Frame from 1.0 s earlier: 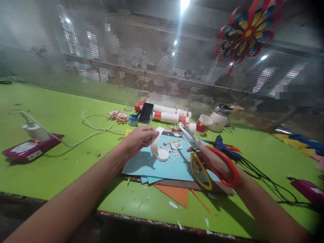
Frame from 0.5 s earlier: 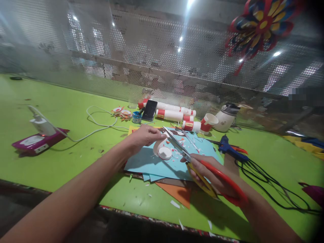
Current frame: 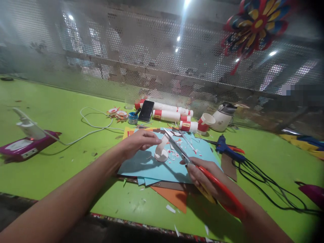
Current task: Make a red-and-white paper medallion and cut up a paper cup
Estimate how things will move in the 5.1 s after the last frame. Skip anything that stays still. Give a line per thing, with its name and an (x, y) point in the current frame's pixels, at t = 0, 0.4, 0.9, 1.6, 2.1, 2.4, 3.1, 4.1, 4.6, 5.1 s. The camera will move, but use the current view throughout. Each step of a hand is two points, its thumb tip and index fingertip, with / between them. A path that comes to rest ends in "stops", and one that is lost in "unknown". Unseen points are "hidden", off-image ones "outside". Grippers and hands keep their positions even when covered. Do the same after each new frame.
scissors with red and yellow handles: (196, 169) (198, 172) (198, 175) (195, 174) (195, 173) (194, 173) (193, 172) (202, 159) (208, 166) (199, 179)
white paper cup strip: (161, 145) (160, 146) (159, 147) (162, 143) (159, 147) (157, 148) (157, 149) (179, 165) (161, 131) (164, 139)
left hand: (163, 143)/(156, 148) (163, 141)/(159, 144) (162, 144)/(158, 147) (162, 145)/(157, 147) (163, 147)/(157, 151) (161, 148)/(155, 151) (160, 149)/(155, 153) (177, 173)/(173, 177) (159, 136)/(156, 142) (162, 142)/(161, 146)
right hand: (188, 166)/(193, 178) (190, 170)/(191, 180) (188, 174)/(187, 180) (182, 174)/(187, 179) (184, 173)/(186, 180) (183, 172)/(184, 180) (180, 168)/(191, 182) (188, 158)/(183, 152) (198, 166)/(192, 162) (186, 179)/(182, 176)

